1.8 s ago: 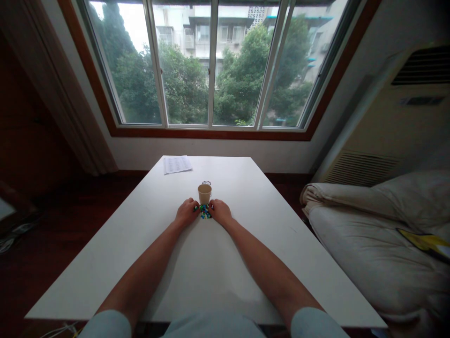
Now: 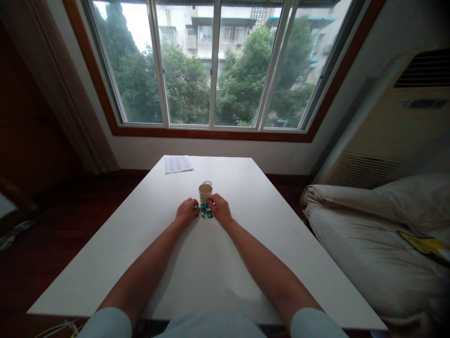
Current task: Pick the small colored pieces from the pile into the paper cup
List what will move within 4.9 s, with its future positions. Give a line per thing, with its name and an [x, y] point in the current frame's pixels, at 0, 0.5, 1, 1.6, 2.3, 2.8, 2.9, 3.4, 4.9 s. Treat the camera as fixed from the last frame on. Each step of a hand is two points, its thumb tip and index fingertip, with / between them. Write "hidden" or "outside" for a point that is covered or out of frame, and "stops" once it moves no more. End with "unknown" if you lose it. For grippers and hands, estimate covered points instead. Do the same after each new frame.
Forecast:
small red piece: [208, 199] [210, 196] [211, 195] [211, 196] [211, 197] [209, 193] [207, 189] hidden hidden
left hand: [198, 209]/[198, 207] [198, 208]/[198, 207] [198, 208]/[198, 207] [198, 209]/[199, 208] [199, 210]/[203, 208] [201, 206]/[203, 208] [201, 206]/[203, 208] [200, 204]/[203, 206] [197, 219]/[198, 210]
right hand: [211, 201]/[207, 201] [212, 200]/[208, 197] [214, 199]/[210, 196] [215, 198]/[210, 198] [214, 201]/[209, 201] [214, 199]/[208, 192] [212, 199]/[208, 190] [206, 202]/[206, 191] [218, 197]/[215, 194]

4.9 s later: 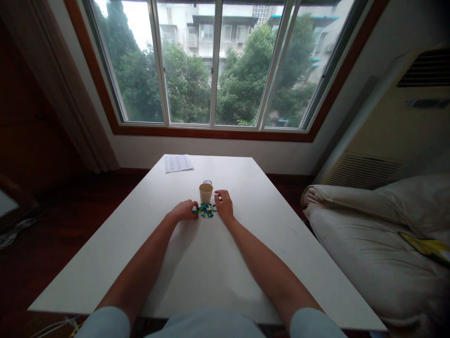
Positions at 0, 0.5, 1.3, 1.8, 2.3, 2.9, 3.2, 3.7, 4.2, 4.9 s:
small colored piece: hidden [198, 208] [199, 207] [199, 200] [199, 195] [200, 191] [202, 188] [204, 188] hidden hidden
left hand: [197, 218]/[198, 209] [198, 213]/[199, 209] [198, 210]/[199, 209] [197, 204]/[199, 204] [198, 197]/[200, 197] [202, 191]/[201, 192] [203, 188]/[202, 189] [205, 189]/[204, 188] [203, 191]/[204, 190] [195, 212]/[194, 211]
right hand: [218, 196]/[215, 194] [218, 196]/[215, 194] [217, 196]/[214, 195] [217, 196]/[214, 195] [217, 196]/[215, 196] [217, 196]/[215, 196] [218, 197]/[214, 196] [217, 196]/[214, 196] [219, 196]/[217, 197] [216, 218]/[218, 215]

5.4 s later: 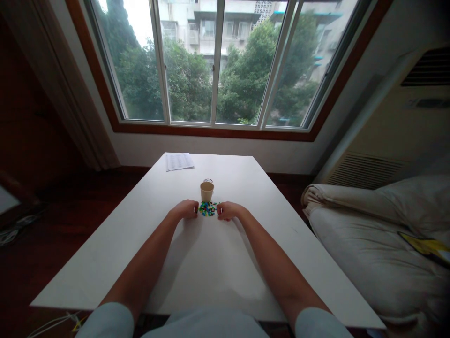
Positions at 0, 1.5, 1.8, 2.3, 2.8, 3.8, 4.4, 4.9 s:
small colored piece: [197, 211] [201, 199] [203, 192] [203, 187] hidden hidden hidden hidden
small dark red piece: [218, 212] [217, 205] [217, 205] [216, 204] [216, 203] [214, 187] hidden hidden
left hand: [194, 216]/[196, 213] [200, 201]/[204, 203] [200, 195]/[203, 195] [202, 189]/[204, 187] [205, 196]/[207, 185] [197, 192]/[198, 190] [199, 205]/[198, 201] [199, 209]/[198, 206]
right hand: [222, 220]/[221, 218] [220, 209]/[219, 208] [220, 209]/[219, 208] [220, 209]/[218, 209] [220, 207]/[216, 207] [216, 189]/[212, 189] [211, 193]/[207, 189] [216, 191]/[212, 188]

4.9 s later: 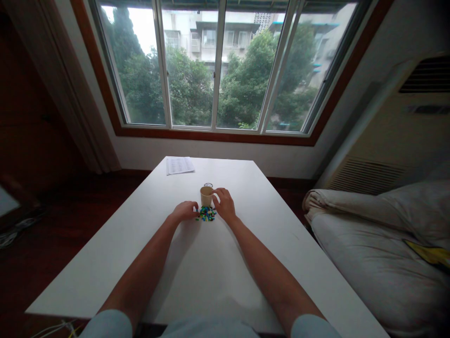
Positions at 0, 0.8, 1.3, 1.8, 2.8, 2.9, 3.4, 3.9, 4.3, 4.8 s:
right hand: [216, 196]/[213, 192] [217, 205]/[217, 207] [218, 205]/[217, 205] [218, 205]/[215, 206] [215, 208]/[212, 206] [214, 208]/[212, 206] [214, 208]/[211, 207] [212, 209]/[209, 208] [214, 208]/[211, 207] [219, 207]/[215, 206]

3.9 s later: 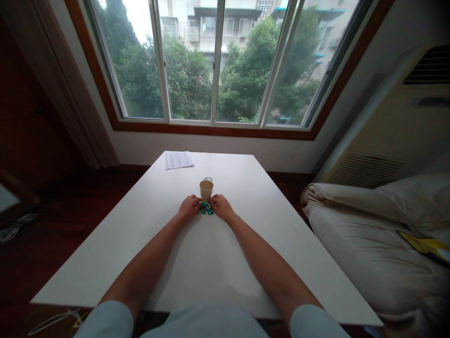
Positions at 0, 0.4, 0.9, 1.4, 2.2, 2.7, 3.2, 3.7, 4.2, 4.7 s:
left hand: [200, 203]/[203, 201] [201, 204]/[204, 201] [195, 202]/[199, 200] [196, 212]/[200, 205] [195, 207]/[199, 206] [196, 206]/[199, 207] [196, 204]/[199, 204] [199, 203]/[198, 203] stops

